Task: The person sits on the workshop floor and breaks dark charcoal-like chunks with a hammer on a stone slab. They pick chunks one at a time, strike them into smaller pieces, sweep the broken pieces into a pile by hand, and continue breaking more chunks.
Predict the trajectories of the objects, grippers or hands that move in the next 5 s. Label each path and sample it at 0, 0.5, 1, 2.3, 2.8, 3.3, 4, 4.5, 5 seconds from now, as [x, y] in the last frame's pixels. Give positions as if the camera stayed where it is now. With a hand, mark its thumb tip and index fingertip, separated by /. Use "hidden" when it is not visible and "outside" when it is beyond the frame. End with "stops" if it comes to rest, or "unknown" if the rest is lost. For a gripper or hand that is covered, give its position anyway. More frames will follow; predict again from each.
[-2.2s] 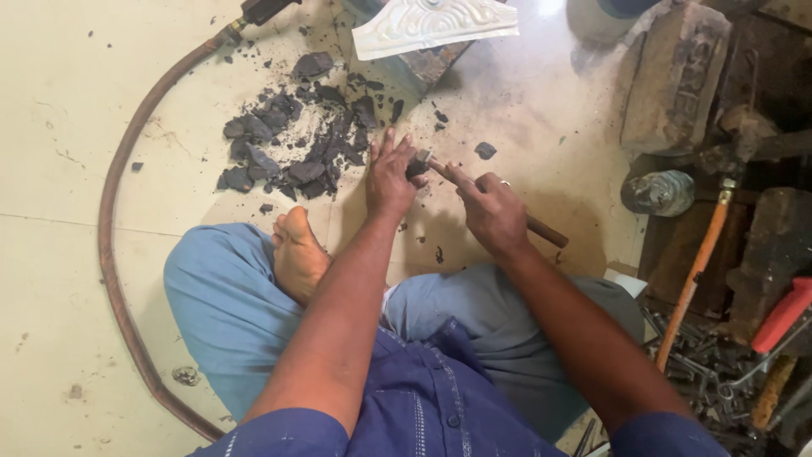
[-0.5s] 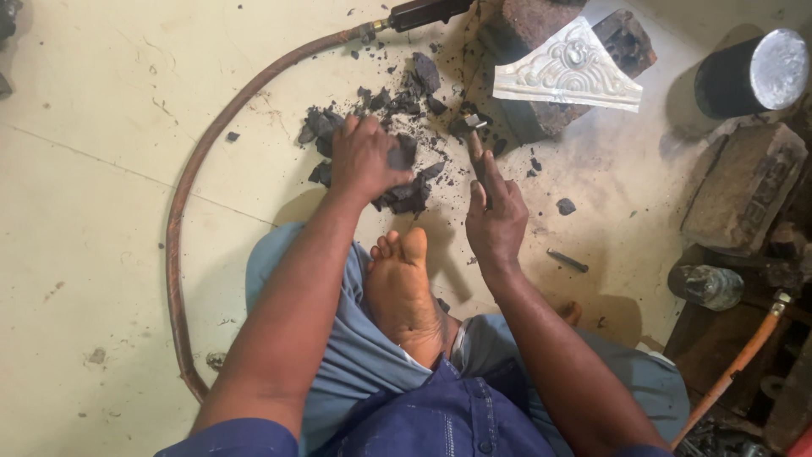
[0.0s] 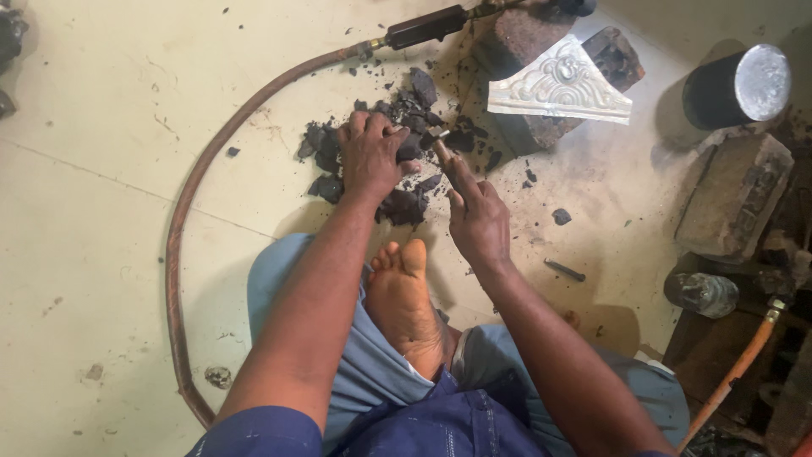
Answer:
small hammer with wooden handle: [463, 178] [443, 174] [472, 176] [465, 292] [465, 292] [465, 292] [465, 292] [477, 255] [561, 231]
pile of charcoal-like pieces: [381, 150] [381, 150] [381, 150] [381, 150] [386, 152] [383, 151] [380, 177] [388, 174] [386, 172]
small charcoal-like fragment: [561, 216] [561, 216] [561, 216] [510, 195] hidden hidden hidden hidden hidden
left hand: [421, 171]/[406, 131] [422, 166]/[408, 137] [423, 166]/[409, 136] [262, 253]/[228, 231] [359, 155]/[302, 115] [348, 99]/[326, 57] [356, 113]/[351, 79] [371, 162]/[340, 140] [296, 226]/[274, 198]
right hand: [452, 198]/[458, 159] [442, 190]/[436, 151] [467, 190]/[474, 150] [512, 199]/[516, 201] [429, 165]/[465, 126] [413, 117]/[438, 65] [445, 190]/[447, 156] [466, 275]/[473, 235] [545, 246]/[561, 211]

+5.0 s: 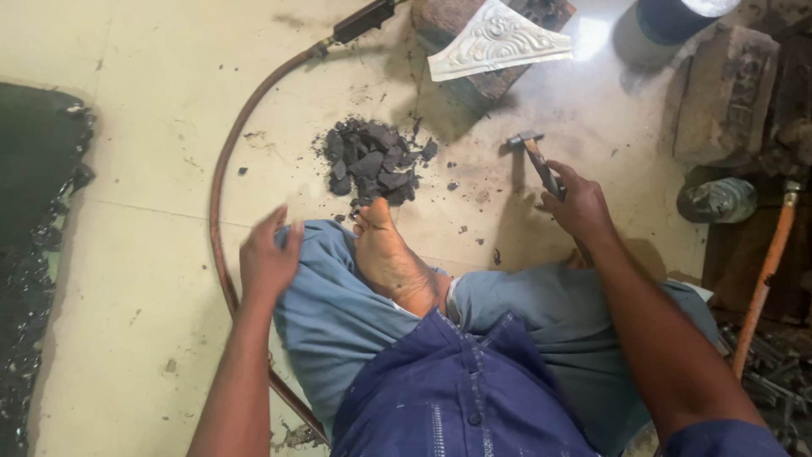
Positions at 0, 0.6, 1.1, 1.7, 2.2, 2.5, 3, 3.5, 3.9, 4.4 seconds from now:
small hammer with wooden handle: [546, 175] [576, 171] stops
left hand: [302, 220]/[283, 203] [321, 216]/[302, 206] [366, 204]/[360, 196] [311, 211]/[299, 199] [317, 352]/[273, 333] [303, 370]/[280, 352] [296, 284]/[248, 268] [290, 223]/[266, 219] stops
right hand: [541, 197]/[548, 160] [572, 185]/[569, 170] [396, 218]/[404, 166] [578, 258]/[581, 232] [463, 281]/[467, 258] [522, 227]/[524, 198] [560, 216]/[552, 206] [572, 211]/[569, 201] [550, 225]/[550, 226] [567, 215]/[560, 203]

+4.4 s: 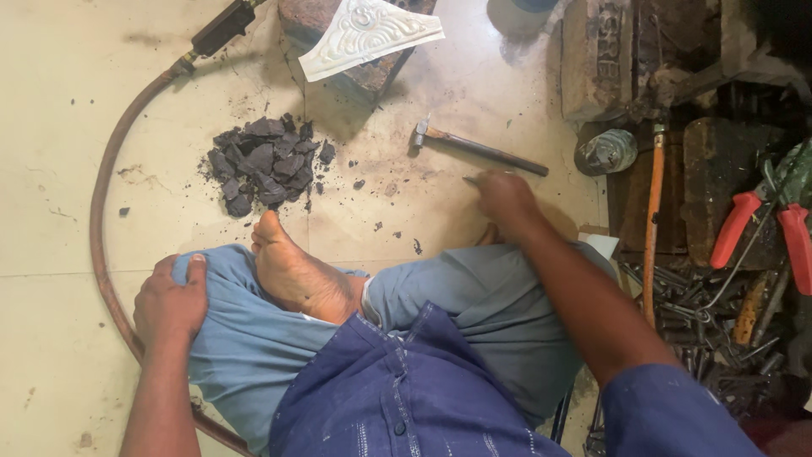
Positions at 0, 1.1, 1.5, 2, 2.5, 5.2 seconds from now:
small hammer with wooden handle: [481, 150] [481, 147] [472, 156] [472, 159] [487, 154] [546, 173]
left hand: [199, 259]/[174, 258] [205, 257]/[187, 255] [204, 255]/[185, 253] [205, 254]/[187, 252] [207, 252]/[192, 251] [213, 296]/[192, 291]
right hand: [482, 191]/[474, 180] [501, 184]/[512, 147] [494, 190]/[502, 170] [493, 190]/[505, 176] [515, 182]/[515, 179] unknown

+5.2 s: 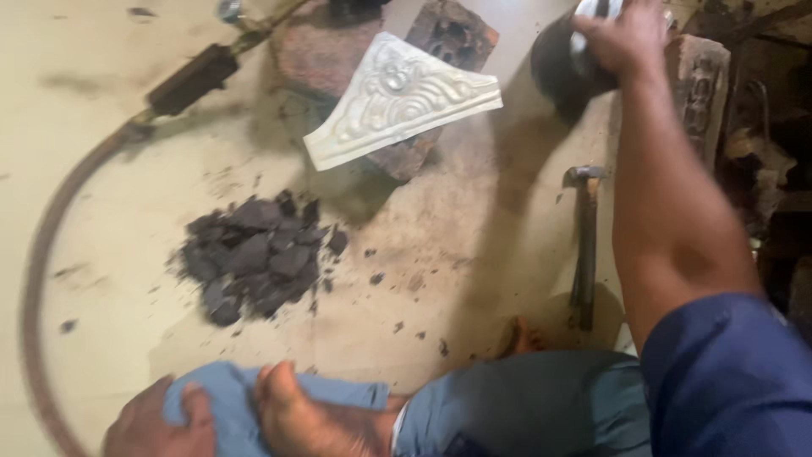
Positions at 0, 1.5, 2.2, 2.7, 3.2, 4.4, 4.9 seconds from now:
small hammer with wooden handle: [586, 241] [577, 212] [472, 276] [463, 294] [461, 299] [525, 298] [523, 316]
dark charcoal-like chunk: hidden [313, 227] [402, 231] [399, 232] [402, 233] hidden hidden
left hand: [193, 389]/[168, 380] [335, 241]/[307, 213] [427, 248]/[399, 204] [422, 245]/[398, 209] [424, 243]/[397, 207] [302, 192]/[289, 176] [289, 201]/[274, 179]

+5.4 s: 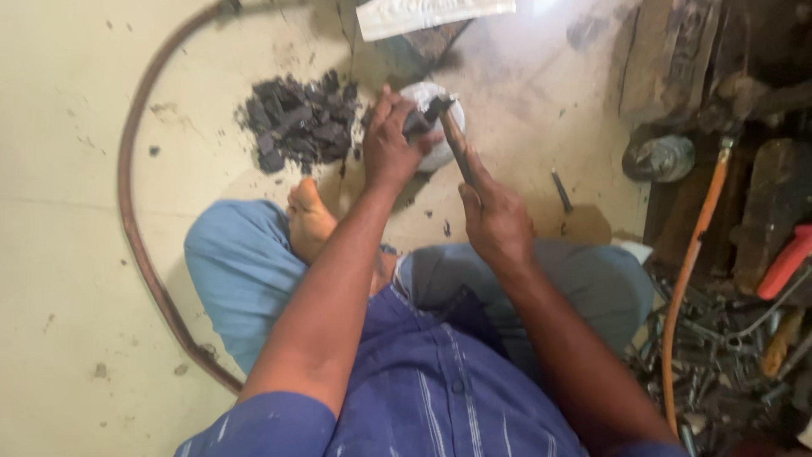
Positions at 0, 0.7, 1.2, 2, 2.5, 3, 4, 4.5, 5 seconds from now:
small hammer with wooden handle: [462, 155] [467, 148] [470, 149] [457, 172] [535, 152] [544, 180] [457, 174] [454, 167] [459, 152]
dark charcoal-like chunk: hidden hidden hidden hidden hidden hidden [301, 114] [342, 98] [407, 127]
left hand: [438, 138]/[416, 105] [444, 132]/[401, 82] [445, 130]/[401, 84] [447, 129]/[414, 86] [438, 115]/[435, 96] [301, 105]/[307, 88] [318, 143]/[304, 109] [349, 120]/[359, 88] [429, 143]/[411, 103]
right hand: [462, 190]/[470, 148] [466, 182]/[466, 136] [464, 185]/[466, 142] [461, 194]/[454, 153] [528, 189]/[544, 147] [535, 217]/[554, 177] [460, 201]/[468, 165] [452, 191]/[462, 155] [459, 192]/[469, 150]

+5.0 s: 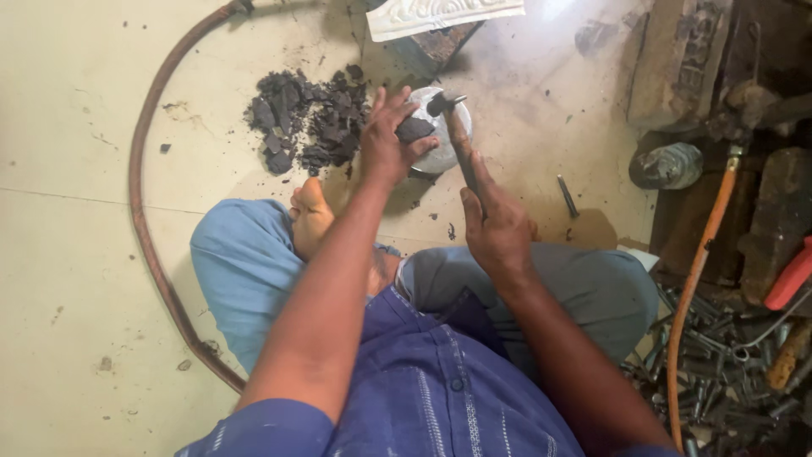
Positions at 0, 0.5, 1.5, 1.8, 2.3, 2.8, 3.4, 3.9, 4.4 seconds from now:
small hammer with wooden handle: [464, 155] [460, 167] [457, 166] [454, 164] [449, 165] [473, 162] [462, 170] [462, 169] [541, 187]
left hand: [435, 146]/[419, 106] [435, 140]/[421, 115] [443, 137]/[402, 84] [442, 137]/[387, 75] [444, 135]/[380, 76] [444, 136]/[433, 105] [444, 137]/[434, 108] [446, 135]/[433, 107] [372, 76]/[363, 68]
right hand: [464, 195]/[475, 153] [457, 200]/[462, 160] [458, 198]/[454, 158] [454, 200]/[449, 159] [453, 196]/[446, 156] [473, 200]/[476, 161] [467, 204]/[464, 166] [468, 201]/[466, 162] [533, 221]/[551, 182]

